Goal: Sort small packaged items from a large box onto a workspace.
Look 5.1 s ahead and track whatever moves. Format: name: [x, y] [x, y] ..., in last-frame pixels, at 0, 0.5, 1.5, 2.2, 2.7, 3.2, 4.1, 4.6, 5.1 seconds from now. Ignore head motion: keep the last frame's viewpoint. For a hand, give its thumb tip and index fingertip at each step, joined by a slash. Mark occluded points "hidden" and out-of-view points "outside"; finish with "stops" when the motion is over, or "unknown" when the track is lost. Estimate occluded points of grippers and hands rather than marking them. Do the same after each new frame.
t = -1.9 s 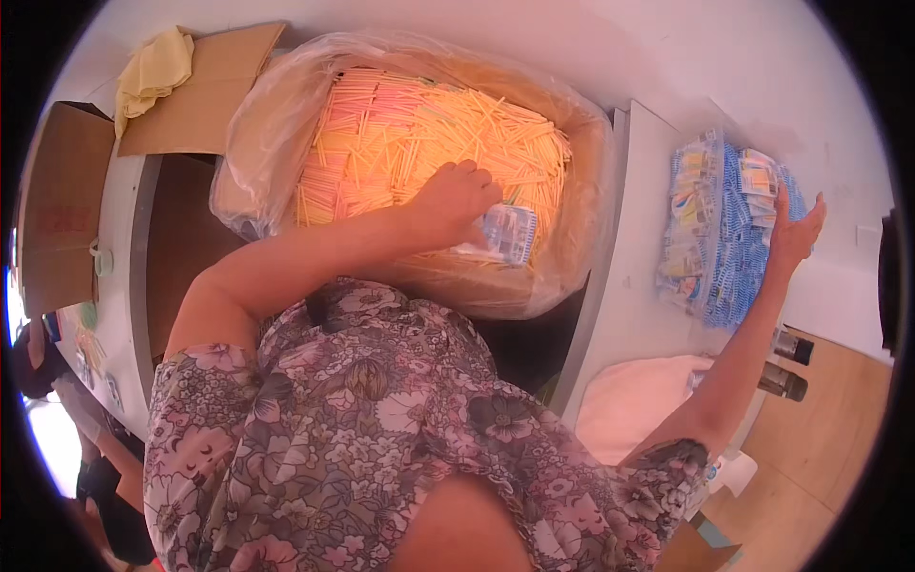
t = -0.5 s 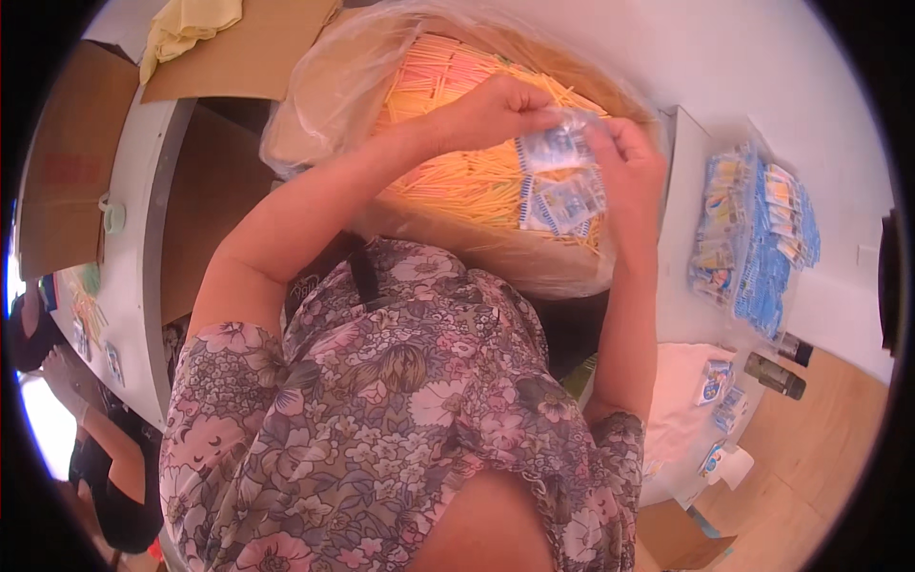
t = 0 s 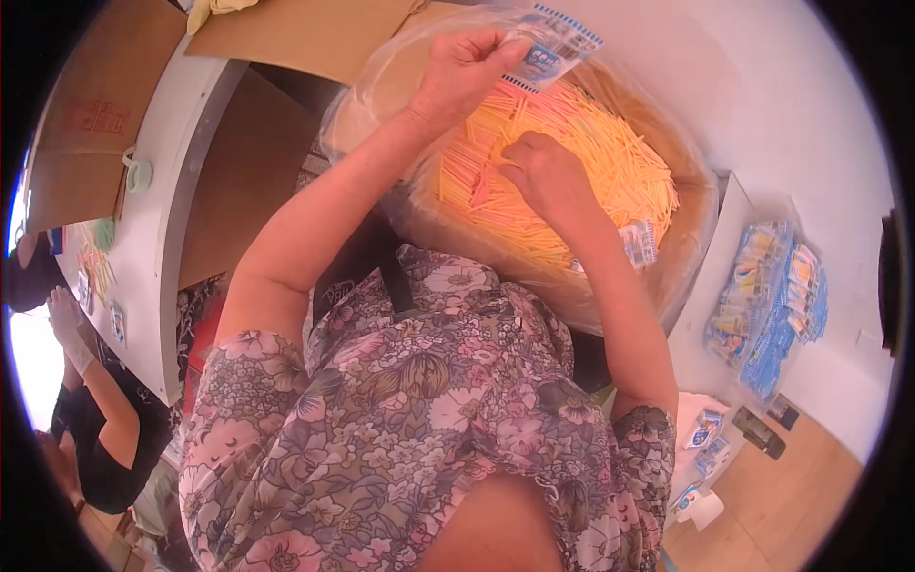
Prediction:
clear blue-edged plastic packet: [548, 47] [534, 41] [575, 229] [528, 246] [518, 223] [501, 183] [575, 248] [580, 250] [578, 219]
bunch of yellow and pink sticks: hidden hidden [592, 171] [514, 188] [494, 165] [472, 136] [591, 196] [596, 207] [597, 264]
left hand: [526, 54]/[532, 58] [529, 60]/[537, 70] [563, 208]/[563, 203] [506, 231]/[504, 228] [497, 209]/[500, 214] [478, 177]/[490, 178] [563, 224]/[564, 225] [569, 223]/[575, 218] [566, 196]/[566, 207]
right hand: [507, 171]/[511, 160] [511, 143]/[518, 143] [588, 178]/[586, 169] [494, 140]/[495, 122] [544, 139]/[542, 139] [570, 185]/[561, 178] [579, 199]/[582, 201] [599, 175]/[608, 186] [594, 233]/[597, 238]

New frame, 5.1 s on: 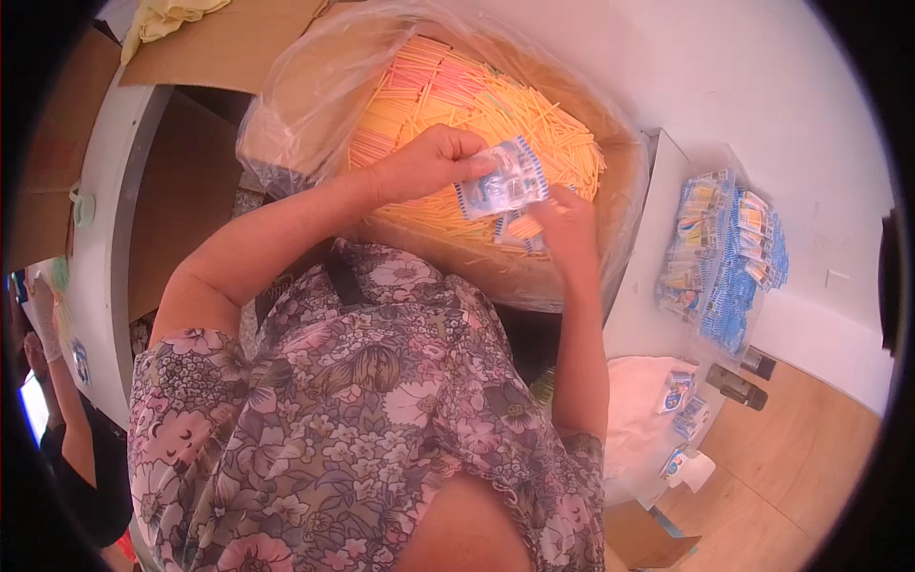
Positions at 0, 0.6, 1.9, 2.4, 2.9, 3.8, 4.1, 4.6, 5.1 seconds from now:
clear blue-edged plastic packet: [502, 179] [505, 193] [634, 403] stops
clear blue-edged plastic packet: hidden hidden [551, 211] [548, 213] [478, 200] [466, 180] [463, 175] [458, 158] [507, 211]
bunch of yellow and pink sticks: [529, 225] [558, 191] [634, 406] stops
bunch of yellow and pink sticks: hidden hidden hidden hidden hidden hidden [468, 74] [480, 82] [524, 148]
left hand: [492, 165]/[494, 176] [488, 191]/[496, 183] [554, 206]/[570, 179] [540, 206]/[534, 202] [455, 192]/[459, 186] [457, 172]/[455, 166] [451, 167]/[450, 161] [455, 150]/[459, 155] [507, 200]/[512, 195]
right hand: [527, 200]/[530, 206] [561, 150]/[564, 169] [664, 372]/[672, 374] [574, 212]/[571, 213] [483, 84]/[486, 93] [444, 71]/[447, 66] [458, 73]/[450, 87] [478, 57]/[461, 63] [510, 141]/[509, 138]

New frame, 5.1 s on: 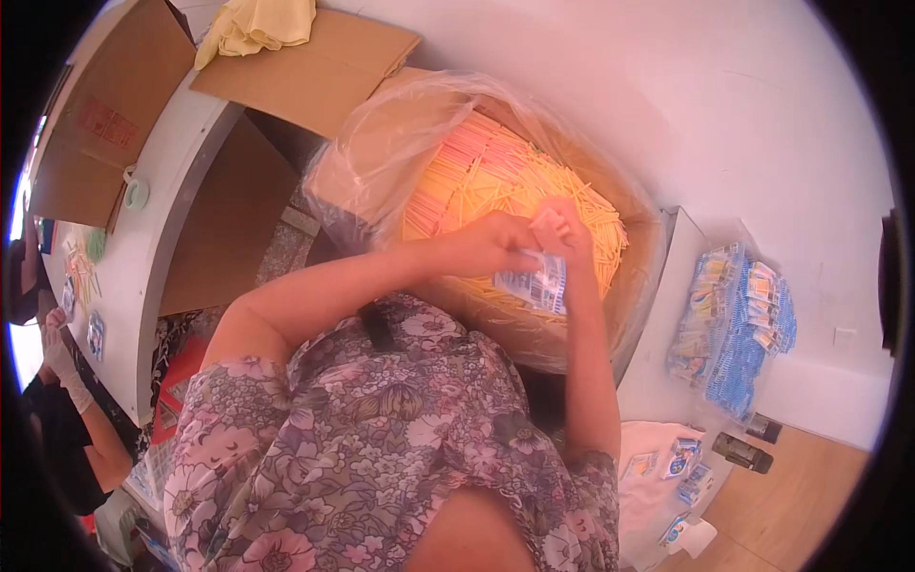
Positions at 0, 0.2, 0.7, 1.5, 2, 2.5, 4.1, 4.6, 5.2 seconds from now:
clear blue-edged plastic packet: [532, 280] [548, 300] [566, 266] [570, 274] [622, 375] [645, 454] [654, 447] stops
clear blue-edged plastic packet: hidden hidden hidden hidden [561, 283] [558, 275] [505, 274] [516, 273] [508, 268]
bunch of yellow and pink sticks: [550, 225] [573, 249] [607, 297] [597, 266] [616, 379] [641, 458] hidden hidden [656, 446]
left hand: [532, 270]/[537, 266] [543, 282]/[549, 276] [537, 254]/[541, 253] [539, 263]/[545, 265] [554, 282]/[558, 261] [553, 275]/[557, 262] [494, 268]/[483, 262] [506, 275]/[490, 272] [496, 265]/[494, 262]
right hand: [539, 218]/[538, 215] [555, 227]/[563, 240] [602, 259]/[606, 274] [580, 234]/[588, 246] [646, 379]/[648, 377] [675, 422]/[686, 422] [496, 178]/[500, 172] [471, 171]/[470, 158] [517, 155]/[512, 164]

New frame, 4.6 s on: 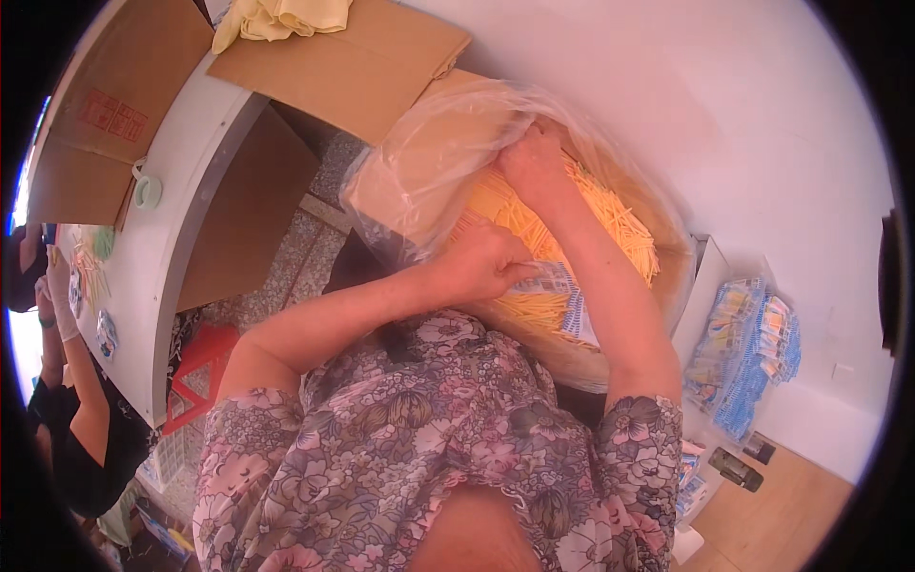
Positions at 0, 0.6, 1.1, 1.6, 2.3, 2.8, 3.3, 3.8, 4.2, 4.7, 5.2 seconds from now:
clear blue-edged plastic packet: [543, 277] [544, 274] [577, 275] [591, 319] [603, 313] [606, 317] [647, 444] [646, 467] stops
clear blue-edged plastic packet: hidden hidden hidden hidden hidden hidden [593, 291] [581, 289] [567, 272] [528, 279] [530, 277]
bunch of pink sticks: hidden [566, 155] [580, 207] [609, 271] [625, 323] [598, 295] [642, 443] [639, 454] [637, 463] stops
left hand: [531, 275]/[515, 270] [522, 264]/[520, 259] [565, 253]/[566, 255] [573, 290]/[579, 281] [560, 288]/[565, 283] [567, 287]/[574, 285] [570, 289]/[586, 270] [579, 274]/[591, 266] [551, 269]/[549, 261] [518, 273]/[516, 265] [520, 269]/[517, 262]
right hand: [503, 153]/[503, 139] [555, 143]/[549, 152] [571, 203]/[561, 175] [609, 248]/[610, 261] [638, 281]/[632, 294] [607, 278]/[615, 278] [657, 446]/[665, 440] [648, 382]/[664, 376] [599, 246]/[590, 250] [505, 157]/[508, 146] [526, 162]/[527, 161]

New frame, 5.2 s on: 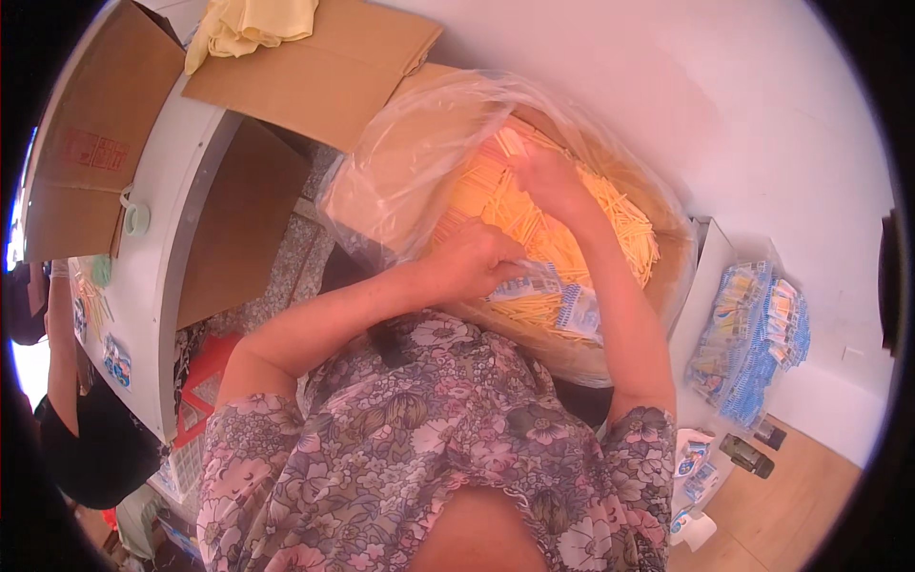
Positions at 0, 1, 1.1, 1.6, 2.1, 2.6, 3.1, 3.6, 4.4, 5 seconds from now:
clear blue-edged plastic packet: [525, 282] [545, 312] [550, 320] [577, 362] [586, 323] [598, 326] [593, 314] [596, 319] [591, 308] [592, 319]
bunch of yellow and pink sticks: [513, 147] [569, 268] [581, 272] [620, 314] [642, 360] [634, 339] [636, 329] [632, 336] [615, 341] [629, 323]
left hand: [514, 275]/[511, 267] [529, 289]/[532, 279] [538, 299]/[545, 288] [565, 337]/[579, 333] [569, 294]/[567, 297] [568, 309]/[577, 305] [567, 304]/[574, 301] [571, 296]/[575, 293] [575, 279]/[572, 283] [571, 302]/[582, 297]
right hand: [514, 165]/[516, 163] [563, 276]/[571, 259] [576, 288]/[580, 265] [596, 279]/[607, 293] [650, 302]/[648, 321] [638, 280]/[641, 299] [645, 281]/[648, 300] [636, 284]/[642, 307] [618, 306]/[622, 309] [630, 270]/[632, 290]

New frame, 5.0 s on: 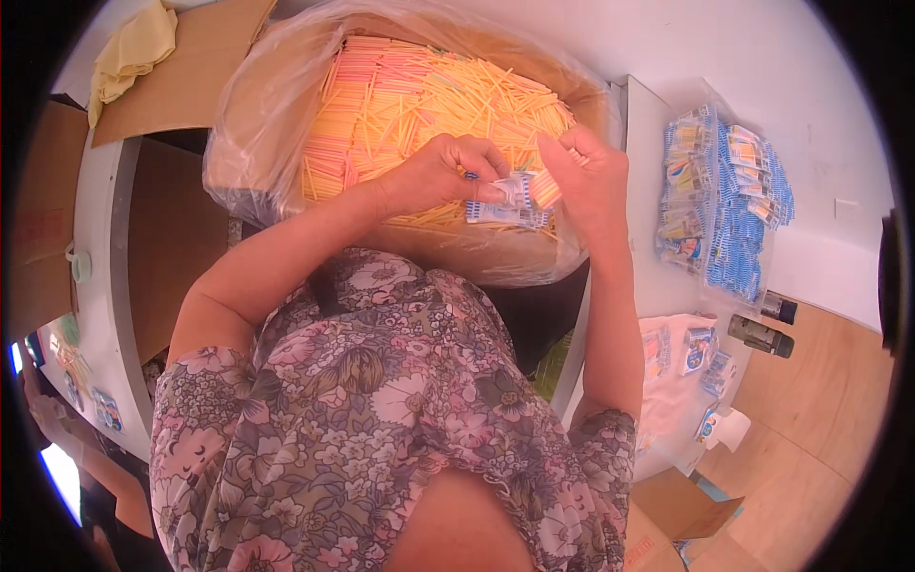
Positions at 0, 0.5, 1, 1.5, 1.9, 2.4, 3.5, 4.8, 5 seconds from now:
clear blue-edged plastic packet: [508, 194] [536, 211] [662, 358] [657, 351] stops
clear blue-edged plastic packet: hidden hidden [512, 194] [525, 209] [489, 203] [503, 205] [506, 210] [513, 192] [518, 212]
bunch of yellow and pink sticks: [550, 184] [523, 219] [658, 361] [656, 353] stops
bunch of yellow and pink sticks: hidden hidden hidden hidden hidden hidden [420, 67] [523, 138] [543, 150]
left hand: [496, 198]/[505, 190] [515, 191]/[518, 190] [506, 192]/[514, 171] [513, 205]/[510, 202] [471, 192]/[467, 190] [479, 197]/[475, 195] [477, 211]/[475, 207] [509, 187]/[516, 190] [519, 205]/[524, 199]
right hand: [542, 142]/[554, 163] [552, 209]/[566, 193] [678, 350]/[691, 344] [549, 222]/[555, 214] [477, 116]/[489, 110] [476, 119]/[482, 109] [412, 77]/[415, 82] [527, 120]/[505, 111] [525, 141]/[520, 133]

